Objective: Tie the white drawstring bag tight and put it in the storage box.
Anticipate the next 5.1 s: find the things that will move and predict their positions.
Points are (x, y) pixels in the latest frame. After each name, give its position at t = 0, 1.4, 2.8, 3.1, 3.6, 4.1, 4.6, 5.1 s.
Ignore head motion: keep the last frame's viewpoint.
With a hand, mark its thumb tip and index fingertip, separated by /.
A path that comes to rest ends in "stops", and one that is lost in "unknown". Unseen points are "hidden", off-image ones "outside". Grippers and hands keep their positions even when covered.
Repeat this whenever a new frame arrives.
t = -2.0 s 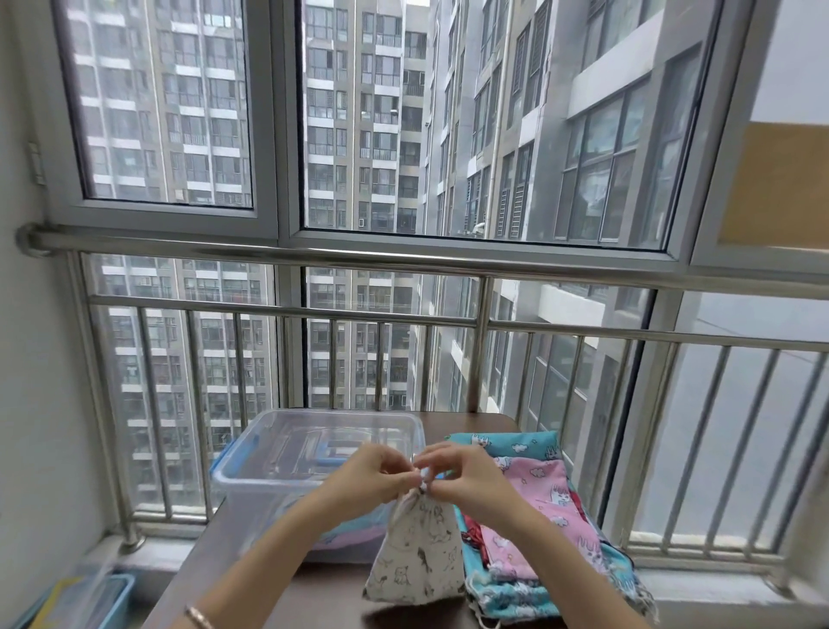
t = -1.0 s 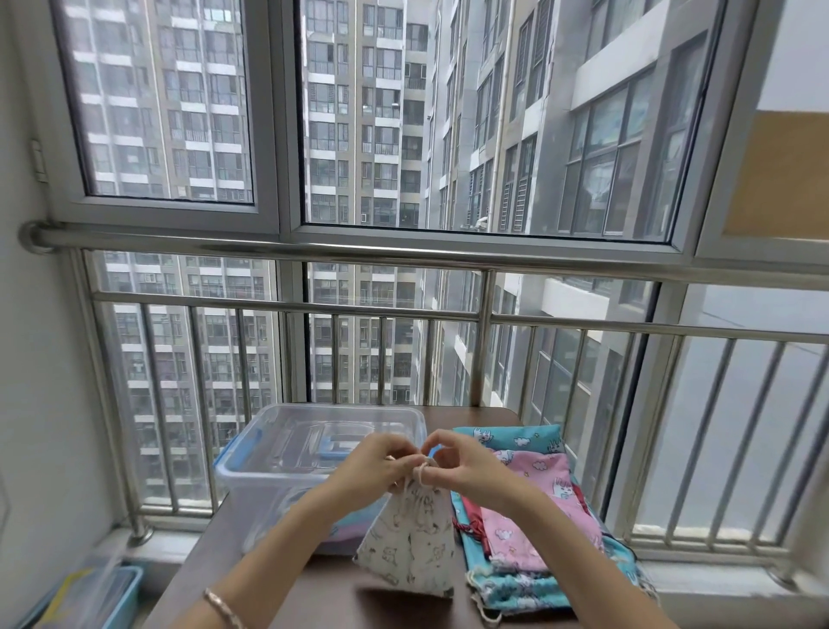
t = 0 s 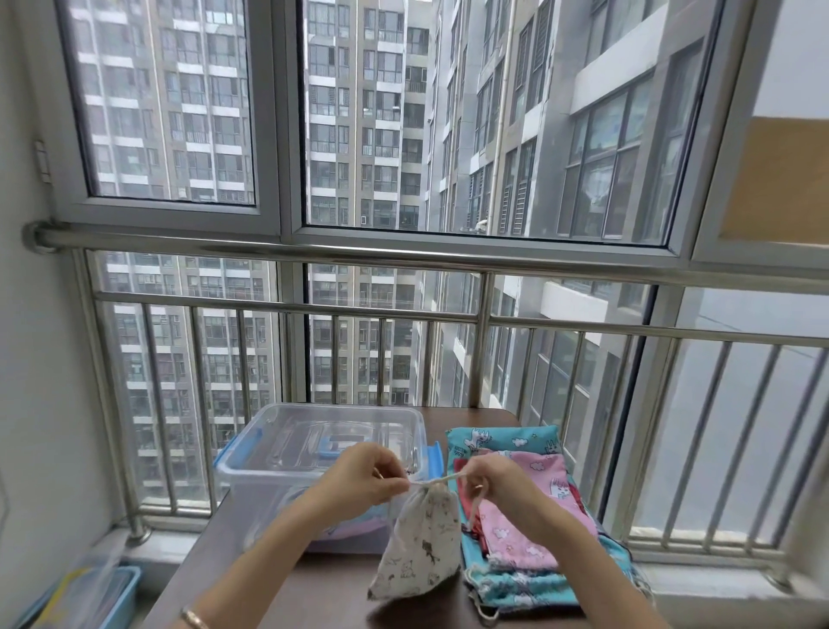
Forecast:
white printed drawstring bag: (421, 545) (429, 554) (433, 551) (436, 545) (438, 556) (437, 558) (418, 555) (413, 547)
left hand: (412, 485)/(408, 490) (432, 492)/(446, 489) (445, 473)/(449, 483) (443, 465)/(449, 477) (424, 482)/(424, 489) (436, 476)/(442, 476) (431, 468)/(438, 456) (430, 478)/(438, 461)
right hand: (464, 479)/(470, 494) (438, 479)/(434, 486) (439, 483)/(449, 475) (434, 469)/(444, 475) (454, 494)/(464, 499) (436, 486)/(445, 500) (425, 488)/(419, 495) (419, 494)/(421, 502)

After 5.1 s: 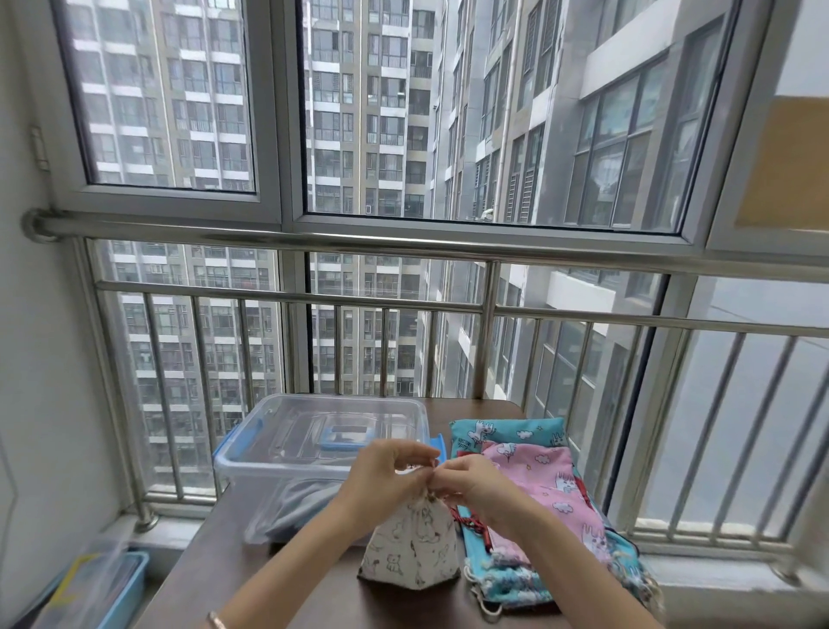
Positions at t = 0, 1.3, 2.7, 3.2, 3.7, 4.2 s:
white printed drawstring bag: (414, 542) (410, 539) (408, 549) (417, 565) (414, 566) (431, 445)
left hand: (432, 472)/(440, 455) (418, 481)/(416, 457) (409, 480)/(411, 489) (427, 491)/(430, 498) (413, 491)/(421, 498) (414, 448)/(445, 540)
right hand: (421, 488)/(422, 496) (415, 478)/(414, 492) (413, 480)/(411, 477) (424, 488)/(421, 495) (433, 518)/(428, 499) (458, 397)/(448, 388)

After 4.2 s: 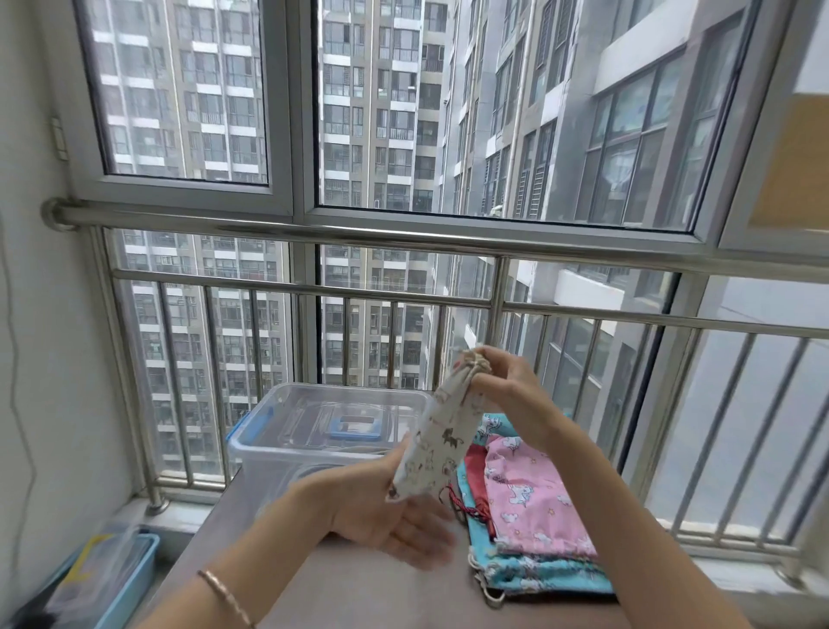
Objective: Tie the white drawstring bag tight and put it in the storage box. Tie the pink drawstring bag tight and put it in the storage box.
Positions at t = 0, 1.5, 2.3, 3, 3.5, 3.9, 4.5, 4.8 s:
white printed drawstring bag: (440, 432) (333, 489) stops
pink unicorn drawstring bag: (535, 495) (535, 495) (577, 503) (567, 460) (415, 506) (407, 502) (404, 511) (408, 539)
left hand: (422, 437)/(451, 526) (437, 387)/(440, 375) (500, 521)/(500, 528) (467, 343)/(468, 366) (374, 427)/(374, 430) (282, 369)/(288, 381) (401, 338)/(417, 331) (437, 365)/(440, 379)
right hand: (467, 388)/(457, 378) (455, 375)/(434, 375) (622, 550)/(616, 556) (568, 333)/(552, 335) (485, 417)/(481, 428) (529, 412)/(528, 429) (417, 398)/(404, 393) (407, 399)/(399, 419)

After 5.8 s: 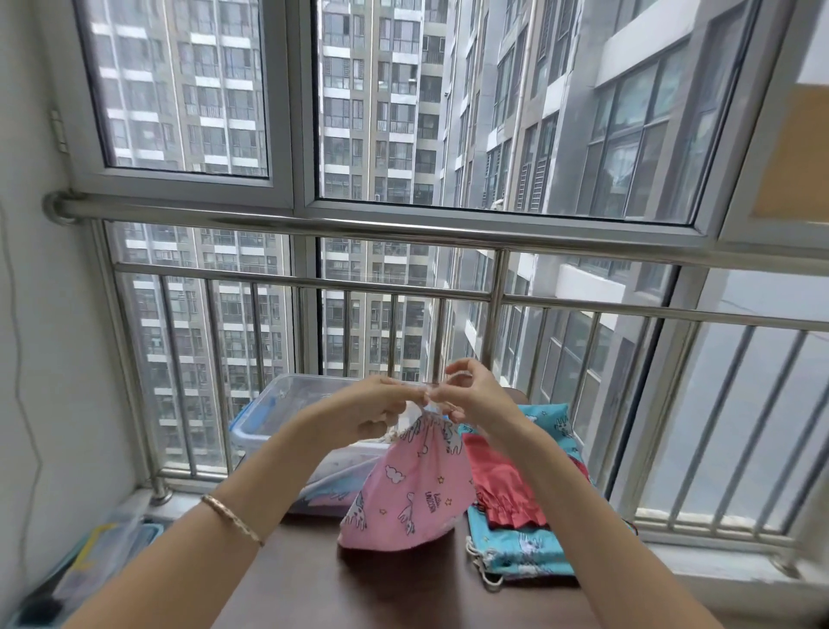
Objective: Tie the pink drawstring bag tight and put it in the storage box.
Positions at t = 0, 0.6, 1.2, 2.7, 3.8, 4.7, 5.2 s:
pink unicorn drawstring bag: (411, 486) (410, 497) (412, 479) (413, 497) (410, 492) (413, 500) (415, 504)
left hand: (428, 395)/(430, 412) (423, 394)/(417, 410) (368, 378)/(374, 393) (430, 407)/(427, 417) (434, 397)/(429, 410) (423, 405)/(422, 410) (435, 418)/(436, 408)
right hand: (425, 395)/(435, 376) (416, 416)/(410, 409) (491, 377)/(498, 399) (429, 418)/(432, 402) (427, 399)/(429, 402) (418, 415)/(444, 435) (427, 417)/(429, 425)

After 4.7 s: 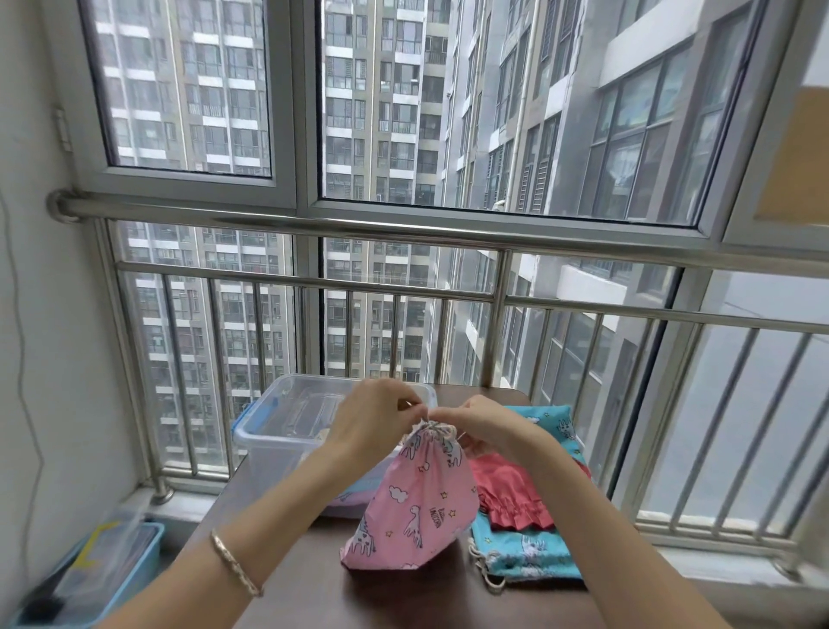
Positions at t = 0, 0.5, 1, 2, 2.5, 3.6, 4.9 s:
pink unicorn drawstring bag: (416, 502) (417, 506) (419, 513) (413, 515) (416, 509) (446, 405) (339, 443)
left hand: (427, 406)/(426, 411) (439, 420)/(440, 410) (434, 432)/(432, 404) (427, 419)/(427, 430) (421, 430)/(426, 429) (428, 436)/(426, 453) (345, 434)/(331, 405)
right hand: (421, 417)/(448, 436) (431, 418)/(432, 427) (435, 426)/(431, 428) (433, 428)/(446, 412) (443, 420)/(440, 427) (474, 299)/(464, 290) (387, 412)/(384, 417)

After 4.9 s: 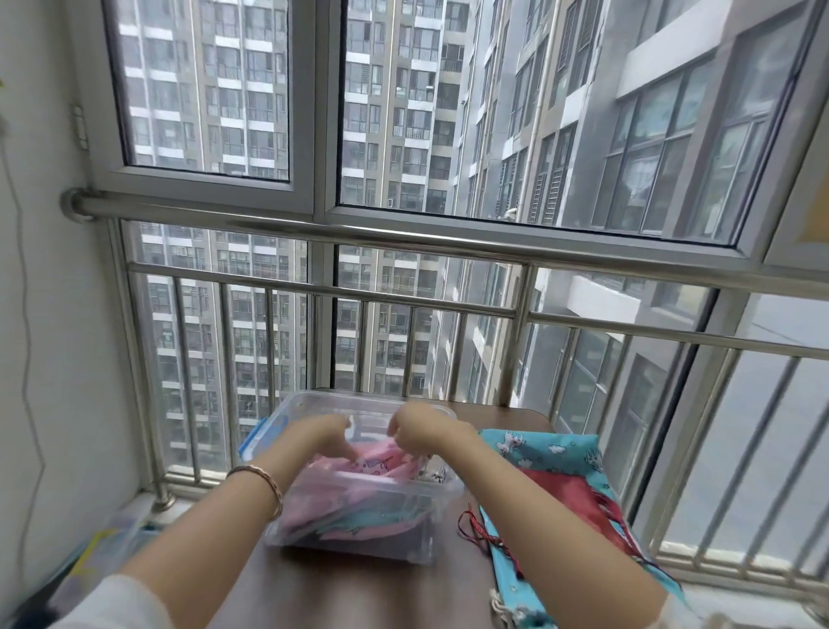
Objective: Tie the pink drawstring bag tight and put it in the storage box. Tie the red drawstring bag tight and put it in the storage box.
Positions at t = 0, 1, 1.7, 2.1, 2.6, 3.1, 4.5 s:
pink unicorn drawstring bag: (356, 477) (354, 582) stops
red tasseled drawstring bag: (570, 506) (570, 506) (615, 487) (546, 528) (464, 565) (460, 557) (455, 549)
left hand: (359, 459)/(344, 425) (534, 508)/(544, 507) (538, 443)/(547, 453) (500, 420)/(471, 449) (393, 516)/(399, 506) (385, 511)/(369, 515) (340, 424)/(362, 418)
right hand: (405, 437)/(401, 441) (604, 506)/(577, 504) (620, 455)/(605, 455) (571, 446)/(585, 471) (534, 523)/(548, 548) (536, 501)/(554, 534) (546, 527)/(565, 547)

